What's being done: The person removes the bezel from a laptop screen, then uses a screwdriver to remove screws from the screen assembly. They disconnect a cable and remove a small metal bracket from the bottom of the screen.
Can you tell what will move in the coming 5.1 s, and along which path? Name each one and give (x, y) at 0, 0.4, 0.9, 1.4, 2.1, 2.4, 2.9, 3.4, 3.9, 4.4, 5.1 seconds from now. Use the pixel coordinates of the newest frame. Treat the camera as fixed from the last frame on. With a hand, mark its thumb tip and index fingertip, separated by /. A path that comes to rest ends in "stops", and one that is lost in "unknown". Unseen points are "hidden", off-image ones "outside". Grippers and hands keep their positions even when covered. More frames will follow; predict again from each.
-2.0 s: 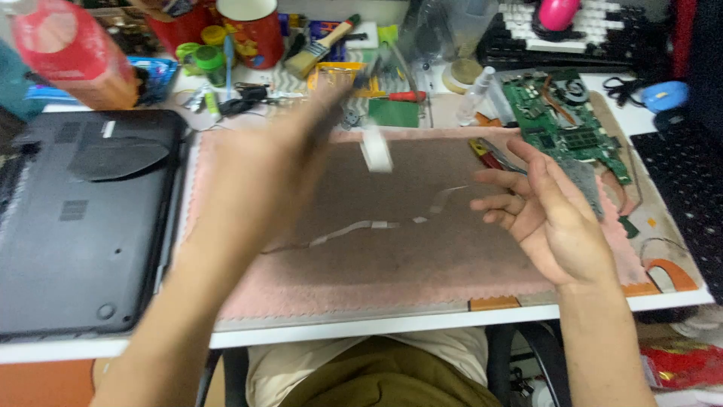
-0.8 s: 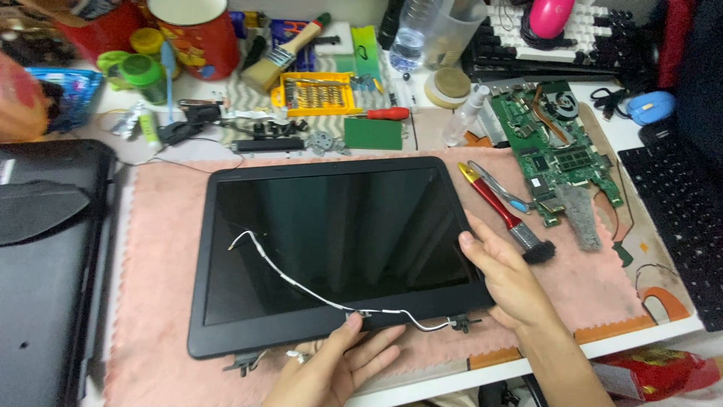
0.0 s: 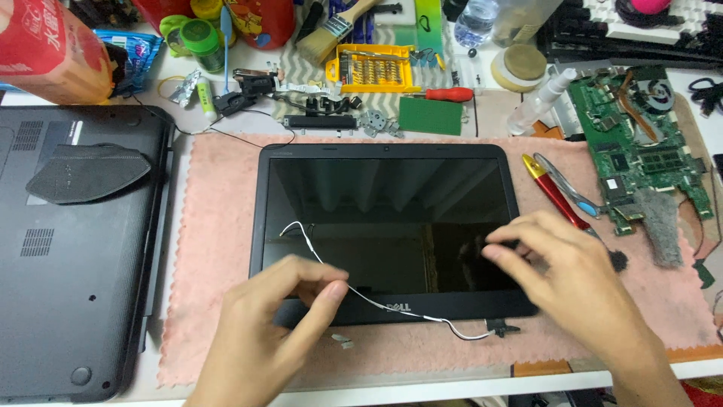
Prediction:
black Dell screen bezel: (386, 232) (386, 238) (380, 236) (383, 235) (396, 208) (394, 212) (389, 233) stops
red-handled screwdriver: (443, 95) (443, 95) (443, 95) (443, 95) (443, 95) (443, 95) (443, 95) (441, 93) (434, 93) (481, 81) (478, 102)
left hand: (343, 291)/(348, 289) (390, 309)/(393, 285) (379, 330)/(380, 292) (382, 330)/(384, 299) (383, 325)/(383, 304) (382, 332)/(386, 314) (384, 341)/(393, 302) (335, 203)/(338, 199) (293, 171)/(298, 163) stops
right hand: (489, 255)/(490, 247) (454, 333)/(463, 297) (453, 332)/(465, 295) (460, 329)/(469, 297) (451, 313)/(460, 295) (452, 314)/(456, 297) (455, 332)/(448, 301) (466, 105)/(455, 87) (459, 103)/(446, 90) (480, 103)/(484, 62) (472, 122)/(482, 91)

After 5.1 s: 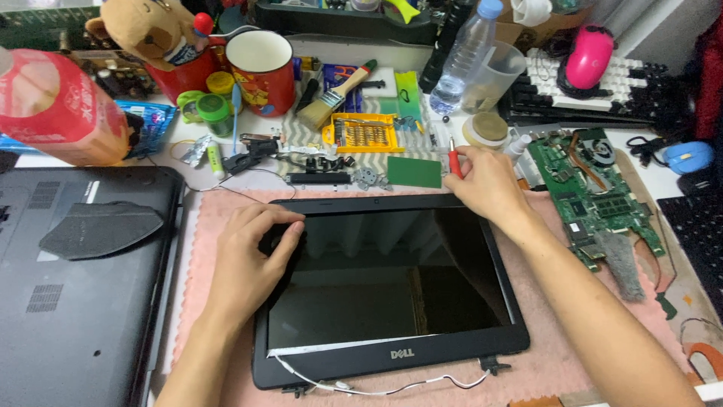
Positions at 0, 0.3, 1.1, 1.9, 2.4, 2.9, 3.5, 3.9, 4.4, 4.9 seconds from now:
wooden-handled paintbrush: (334, 96) (334, 96) (334, 96) (334, 96) (334, 96) (334, 96) (330, 103) (343, 32) (320, 97) (314, 99)
left hand: (299, 226)/(303, 221) (297, 224)/(301, 219) (299, 223)/(303, 219) (274, 226)/(286, 208) (275, 223)/(293, 213) (278, 220)/(291, 210) (266, 216)/(278, 208) (266, 210)/(276, 202) (265, 213)/(275, 204) (273, 226)/(284, 211)
right hand: (450, 178)/(456, 151) (449, 177)/(454, 153) (463, 189)/(467, 168) (527, 250)/(539, 223) (531, 244)/(545, 214) (436, 168)/(433, 164) (359, 97)/(346, 92) (363, 42)/(353, 35) (344, 84)/(327, 80) (380, 121)/(370, 108)

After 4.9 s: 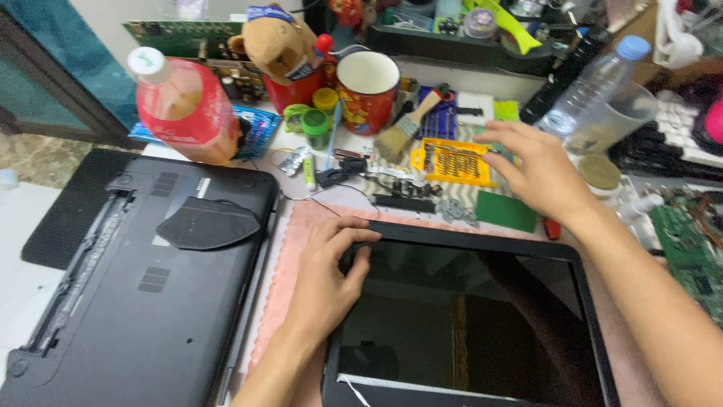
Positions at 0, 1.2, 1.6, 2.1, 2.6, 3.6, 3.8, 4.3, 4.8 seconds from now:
black Dell screen bezel: (469, 326) (460, 318) (460, 305) (434, 299) (426, 295) (472, 325) (467, 324) (455, 312) (456, 314)
green laptop motherboard: (691, 243) (691, 243) (691, 243) outside outside outside stops
thin metal extension rod: (454, 150) (454, 150) (454, 150) (454, 150) (454, 150) (454, 150) (454, 150) (453, 146) (472, 142)
left hand: (364, 251)/(378, 238) (365, 252)/(361, 224) (365, 250)/(361, 221) (353, 248)/(348, 219) (340, 251)/(338, 221) (371, 257)/(373, 229) (371, 256)/(373, 229) (367, 252)/(369, 227) (367, 253)/(368, 227)
right hand: (485, 156)/(476, 142) (590, 311)/(602, 280) (604, 310)/(608, 285) (660, 274)/(696, 242) outside (613, 274)/(609, 268) (533, 208)/(528, 204) (467, 152)/(465, 148) (477, 134)/(482, 136)

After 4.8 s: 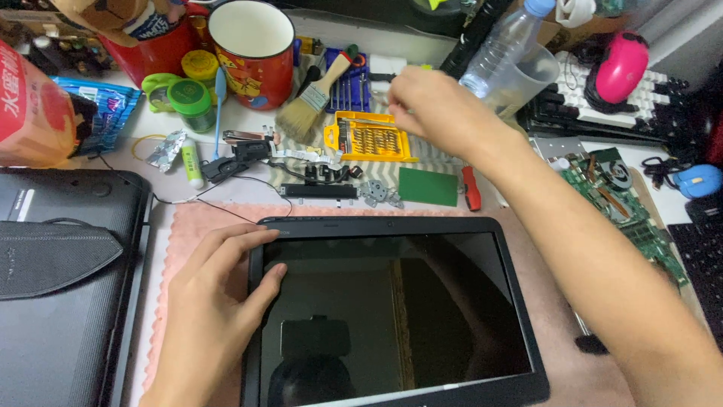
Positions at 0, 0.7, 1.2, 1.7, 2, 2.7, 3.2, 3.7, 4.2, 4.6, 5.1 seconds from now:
black Dell screen bezel: (390, 320) (423, 356) (419, 347) (469, 346) outside (391, 344) (399, 352) (393, 359) (395, 342) (402, 325) (395, 330)
thin metal extension rod: (390, 118) (452, 184) stops
left hand: (279, 268)/(277, 237) (288, 319)/(269, 267) (273, 371)/(260, 339) (229, 381)/(222, 310) outside/(206, 302) (192, 336)/(204, 317) (224, 337)/(243, 315) (228, 346)/(253, 309) (223, 339)/(245, 302) (223, 333)/(234, 303) (223, 312)/(228, 288)
right hand: (395, 108)/(400, 110) (510, 225)/(515, 212) (520, 318)/(523, 297) (599, 332)/(603, 301) (717, 355)/(607, 291) (535, 322)/(526, 269) (448, 315)/(448, 267) (372, 360)/(358, 313) (372, 381)/(348, 351) (556, 313)/(559, 282) (542, 324)/(534, 295)

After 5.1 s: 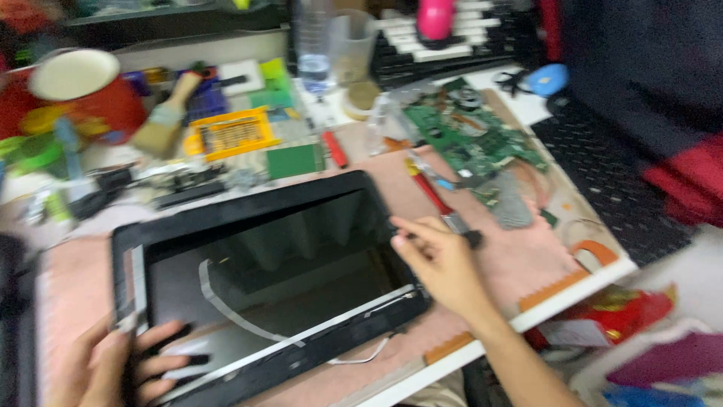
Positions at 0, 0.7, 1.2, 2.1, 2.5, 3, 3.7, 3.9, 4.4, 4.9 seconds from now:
black Dell screen bezel: (269, 288) (288, 304) (301, 296) (297, 299) (297, 299) (303, 294) (291, 300) (289, 295) (294, 285) (291, 290)
red and yellow brush: (441, 203) (441, 203) (441, 203) (453, 187) (455, 175) (475, 186) (411, 154) (405, 160) (401, 169) (416, 163)
left hand: (123, 331)/(131, 310) (131, 346)/(163, 330) (152, 354)/(143, 332) (210, 322)/(211, 295) (291, 247)/(295, 223) (297, 262)/(301, 232) (363, 225)/(358, 202) (363, 218)/(357, 202) (363, 223)/(362, 200) (365, 227)/(363, 201)
right hand: (398, 240)/(391, 220) (420, 254)/(416, 226) (418, 261)/(413, 232) (445, 203)/(432, 188) (416, 200)/(424, 191) (430, 170)/(419, 165) (375, 169)/(372, 162) (372, 171)/(369, 172) (376, 180)/(378, 174) (386, 188)/(388, 197)

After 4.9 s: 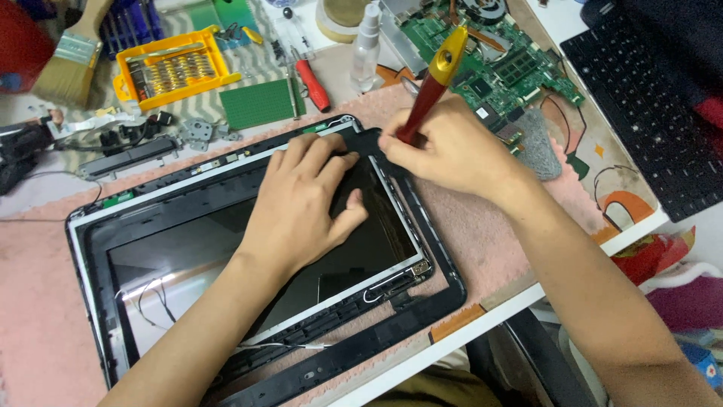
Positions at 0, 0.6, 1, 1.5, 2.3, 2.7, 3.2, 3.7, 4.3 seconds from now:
black Dell screen bezel: (269, 277) (263, 283) (262, 283) (257, 284) (277, 262) (252, 263) (311, 283) (297, 287) (303, 282)
red and yellow brush: (425, 104) (440, 124) (454, 142) (528, 117) (477, 185) (464, 196) (486, 193) (463, 185) (457, 201)
left hand: (359, 193)/(355, 158) (356, 193)/(352, 158) (355, 193)/(352, 158) (356, 191)/(349, 158) (324, 157)/(338, 144) (322, 161)/(346, 143) (262, 207)/(255, 154) (56, 354)/(74, 318) (73, 344)/(89, 313)
right hand: (384, 141)/(387, 152) (390, 156)/(396, 165) (392, 158)/(393, 157) (468, 136)/(461, 170) (437, 228)/(451, 243) (436, 224)/(429, 221) (464, 210)/(465, 228) (441, 196)/(473, 226) (430, 208)/(415, 215)

